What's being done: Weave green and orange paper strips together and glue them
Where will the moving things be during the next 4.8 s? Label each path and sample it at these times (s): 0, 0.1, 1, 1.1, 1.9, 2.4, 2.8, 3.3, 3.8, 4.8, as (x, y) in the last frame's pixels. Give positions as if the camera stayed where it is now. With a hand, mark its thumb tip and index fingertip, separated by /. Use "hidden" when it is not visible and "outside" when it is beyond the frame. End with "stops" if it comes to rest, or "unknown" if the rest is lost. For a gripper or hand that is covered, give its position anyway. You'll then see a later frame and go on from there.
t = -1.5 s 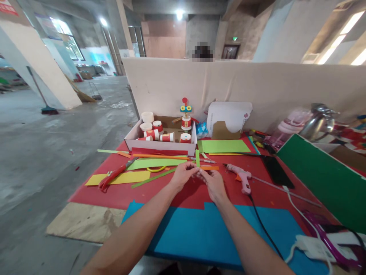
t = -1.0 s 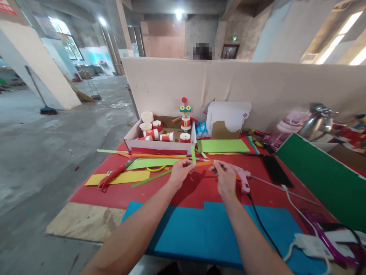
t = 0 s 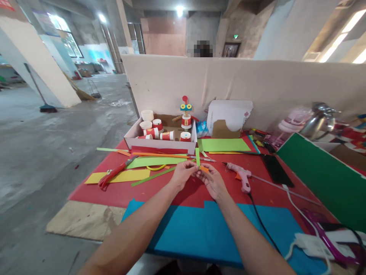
right hand: (201, 168)/(202, 166) (200, 168)/(201, 166) (201, 165)/(203, 166) (200, 166)/(202, 167) (197, 168)/(200, 170) (201, 165)/(204, 166) (198, 168)/(201, 168) (198, 167)/(201, 168) (200, 166)/(202, 167) (213, 160)/(211, 165)

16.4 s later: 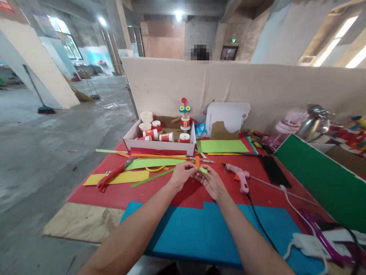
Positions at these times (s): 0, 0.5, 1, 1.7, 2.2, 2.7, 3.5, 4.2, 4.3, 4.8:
right hand: (199, 170)/(201, 167) (198, 169)/(198, 166) (202, 165)/(203, 165) (196, 171)/(198, 169) (198, 167)/(202, 169) (199, 168)/(201, 167) (198, 168)/(199, 166) (195, 170)/(197, 169) (197, 168)/(199, 168) (210, 161)/(202, 164)

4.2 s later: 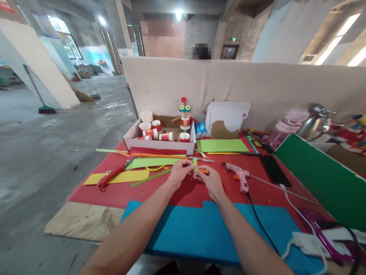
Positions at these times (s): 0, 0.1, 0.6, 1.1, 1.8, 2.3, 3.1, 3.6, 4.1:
right hand: (195, 169)/(197, 168) (197, 168)/(198, 167) (210, 160)/(201, 164) (198, 169)/(201, 166) (198, 167)/(198, 166) (199, 166)/(200, 166) (198, 167)/(198, 166) stops

